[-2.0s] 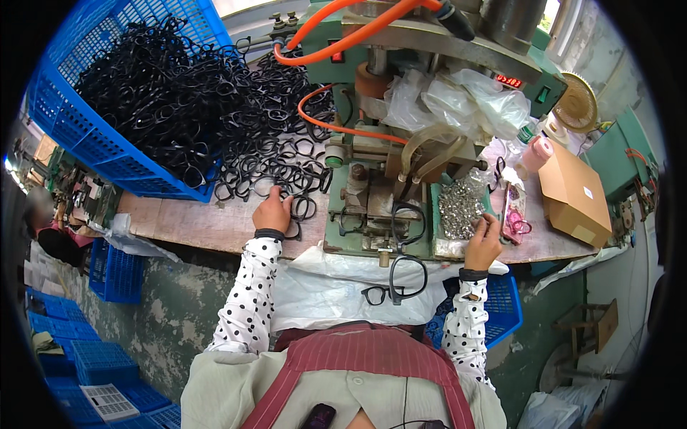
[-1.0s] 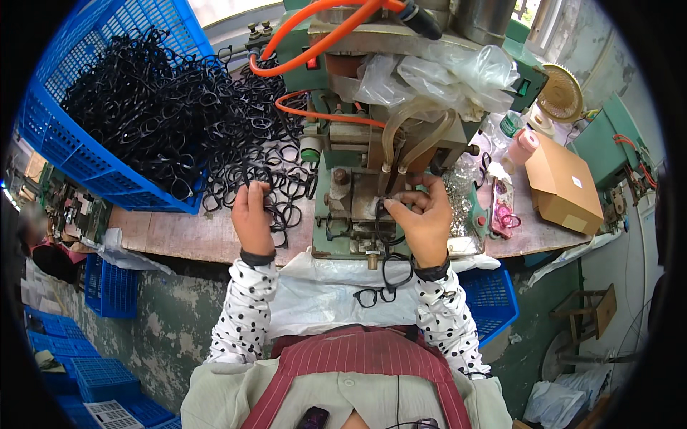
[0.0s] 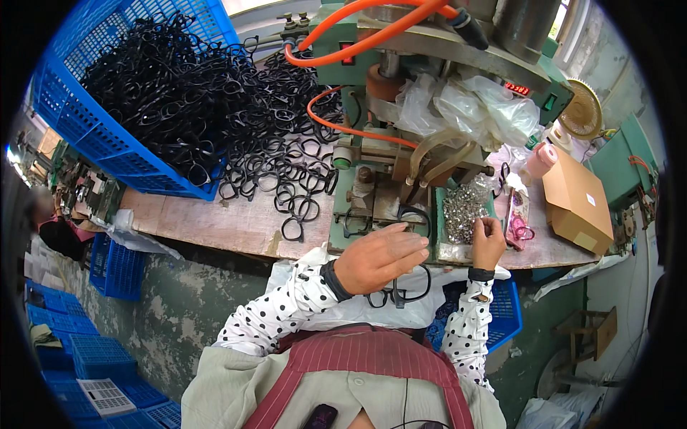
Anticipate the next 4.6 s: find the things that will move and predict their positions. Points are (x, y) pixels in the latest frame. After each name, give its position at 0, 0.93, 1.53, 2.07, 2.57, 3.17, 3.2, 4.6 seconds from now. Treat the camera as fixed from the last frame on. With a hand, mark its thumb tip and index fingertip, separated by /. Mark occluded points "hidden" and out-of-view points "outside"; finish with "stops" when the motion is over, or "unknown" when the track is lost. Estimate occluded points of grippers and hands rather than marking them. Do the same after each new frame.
black eyeglass frame: hidden hidden (308, 213) (307, 213) (326, 217) (345, 217) (346, 217) (404, 261)
left hand: (405, 269)/(423, 254) (291, 213)/(288, 206) (294, 214)/(288, 218) (294, 203)/(292, 206) (320, 216)/(317, 215) (336, 213)/(335, 207) (336, 213)/(335, 207) (396, 262)/(416, 250)
right hand: (476, 220)/(480, 223) (479, 220)/(482, 218) (483, 210)/(486, 207) (484, 207)/(487, 214) (483, 212)/(485, 207) (448, 216)/(442, 207) (447, 215)/(441, 206) (422, 201)/(445, 181)

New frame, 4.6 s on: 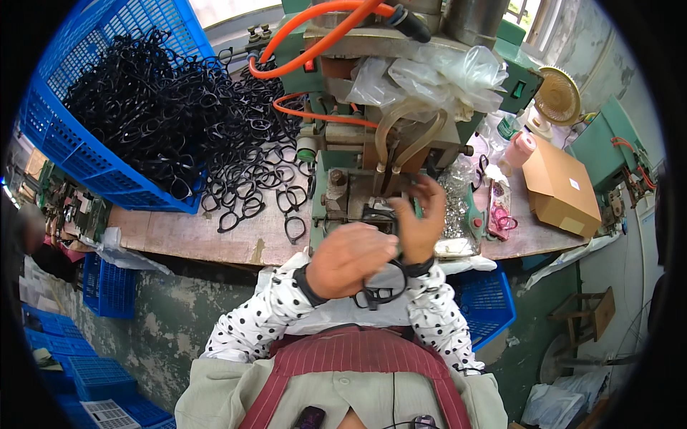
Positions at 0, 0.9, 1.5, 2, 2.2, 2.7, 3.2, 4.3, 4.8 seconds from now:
black eyeglass frame: hidden hidden (289, 214) (303, 204) (322, 222) (306, 155) (390, 254) stops
black eyeglass frame: hidden hidden hidden hidden hidden hidden (283, 225) (283, 225) (292, 238)
left hand: (374, 261)/(391, 247) (307, 187)/(301, 180) (285, 186)/(279, 185) (300, 205)/(300, 199) (318, 218)/(316, 208) (316, 169)/(319, 157) (380, 262)/(403, 250) (283, 203)/(282, 196) (285, 223)/(287, 229)
right hand: (399, 199)/(420, 178) (452, 214)/(454, 213) (452, 215)/(456, 211) (409, 210)/(407, 199) (392, 207)/(395, 194) (380, 200)/(407, 178) (454, 206)/(463, 200) (461, 214)/(463, 210) (452, 207)/(452, 201)

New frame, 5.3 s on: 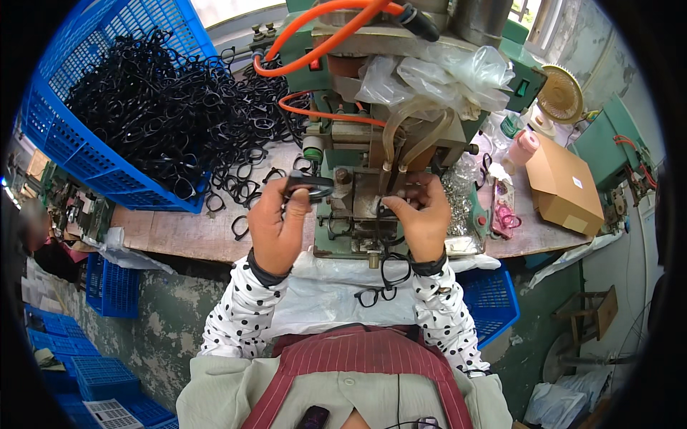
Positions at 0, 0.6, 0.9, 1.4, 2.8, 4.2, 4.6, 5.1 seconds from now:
black eyeglass frame: (308, 187) (327, 166) (324, 163) (393, 253) (416, 289) stops
black eyeglass frame: hidden hidden hidden hidden (274, 183) (398, 254) stops
left hand: (300, 187)/(301, 184) (322, 168)/(324, 166) (327, 172)/(329, 166) (384, 256)/(408, 245) (278, 179)/(271, 155) (386, 260)/(409, 247) (292, 167)/(276, 163) (272, 170)/(263, 178)
right hand: (388, 199)/(406, 180) (383, 197)/(408, 179) (381, 193)/(407, 176) (457, 204)/(467, 198) (456, 208)/(458, 202) (455, 217)/(460, 215) (463, 214)/(466, 209) (460, 212)/(460, 208)

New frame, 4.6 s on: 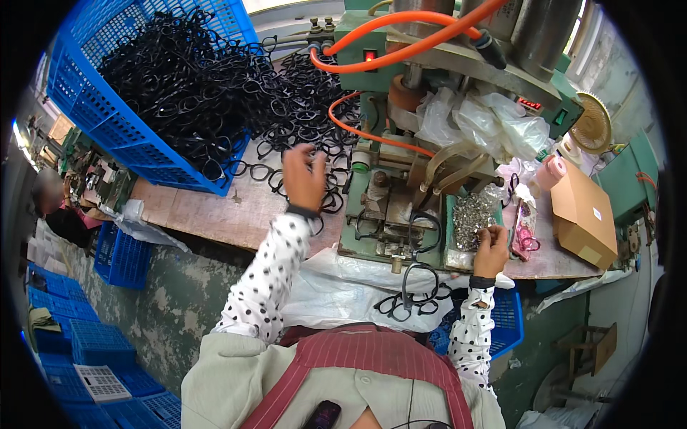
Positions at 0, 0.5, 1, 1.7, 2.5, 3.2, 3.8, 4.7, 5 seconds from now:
black eyeglass frame: hidden (296, 162) (304, 164) (423, 262) (424, 264) (424, 264) (424, 264) hidden hidden
black eyeglass frame: hidden hidden hidden hidden hidden (319, 192) (371, 210) (427, 259) (427, 259)
left hand: (327, 162)/(311, 156) (303, 162)/(293, 169) (299, 151)/(303, 157) (411, 269)/(433, 261) (339, 179)/(330, 171) (326, 190)/(319, 189) (371, 221)/(379, 205) (407, 265)/(421, 250) (308, 190)/(310, 178)
right hand: (486, 231)/(490, 226) (484, 229)/(485, 225) (435, 222)/(438, 207) (481, 214)/(495, 203) (488, 230)/(489, 228) (469, 220)/(470, 210) (421, 207)/(445, 185) (483, 226)/(486, 224) (489, 227)/(490, 224)

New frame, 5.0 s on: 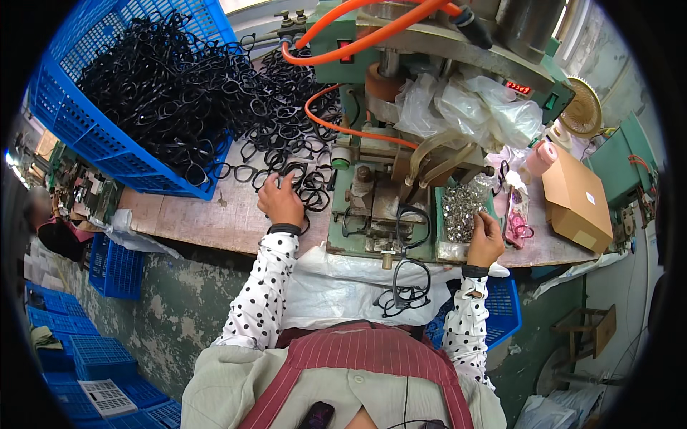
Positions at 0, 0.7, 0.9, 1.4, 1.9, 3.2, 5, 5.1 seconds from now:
black eyeglass frame: (283, 180) (331, 217) (349, 213) (383, 247) (410, 257) (412, 256) hidden hidden
black eyeglass frame: hidden hidden hidden (286, 225) (286, 225) (273, 216) (407, 251) (407, 251)
left hand: (293, 189)/(294, 176) (325, 198)/(329, 188) (341, 201)/(340, 190) (387, 257)/(395, 241) (408, 268)/(423, 252) (265, 226)/(269, 221) (326, 157)/(319, 154) (325, 160)/(316, 159)
right hand: (480, 216)/(481, 213) (445, 211)/(444, 201) (427, 215)/(427, 200) (406, 199)/(433, 174) (472, 230)/(480, 223) (442, 212)/(442, 202) (477, 212)/(479, 209) (475, 209)/(477, 206)

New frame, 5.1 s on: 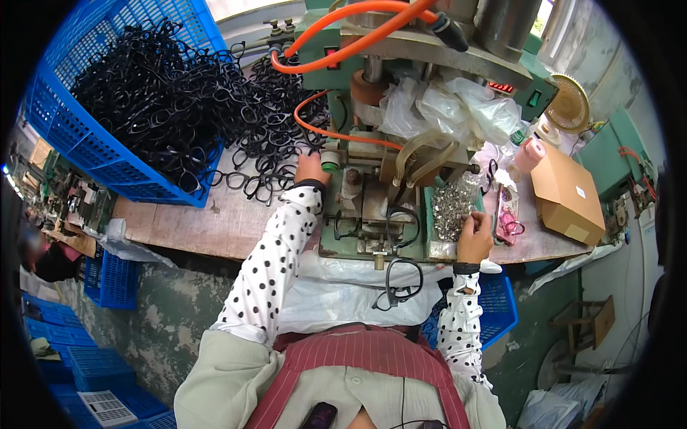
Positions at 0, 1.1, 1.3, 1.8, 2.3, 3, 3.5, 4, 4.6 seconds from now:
black eyeglass frame: (403, 253) (410, 253) (420, 268) hidden hidden hidden hidden hidden hidden
black eyeglass frame: (309, 150) (358, 224) (363, 193) (350, 150) (343, 151) (341, 144) (401, 256) (394, 257) (409, 255)
left hand: (326, 163)/(318, 162) (356, 221)/(364, 213) (357, 187)/(357, 172) (348, 158)/(350, 149) (349, 159)/(347, 156) (343, 156)/(346, 147) (396, 263)/(419, 255) (392, 260)/(420, 252) (313, 261)/(317, 246)
right hand: (471, 215)/(473, 212) (418, 207)/(425, 194) (409, 204)/(419, 193) (448, 222)/(456, 215) (469, 218)/(470, 216) (400, 206)/(421, 190) (434, 197)/(452, 176) (418, 221)/(417, 214) (439, 207)/(442, 203)

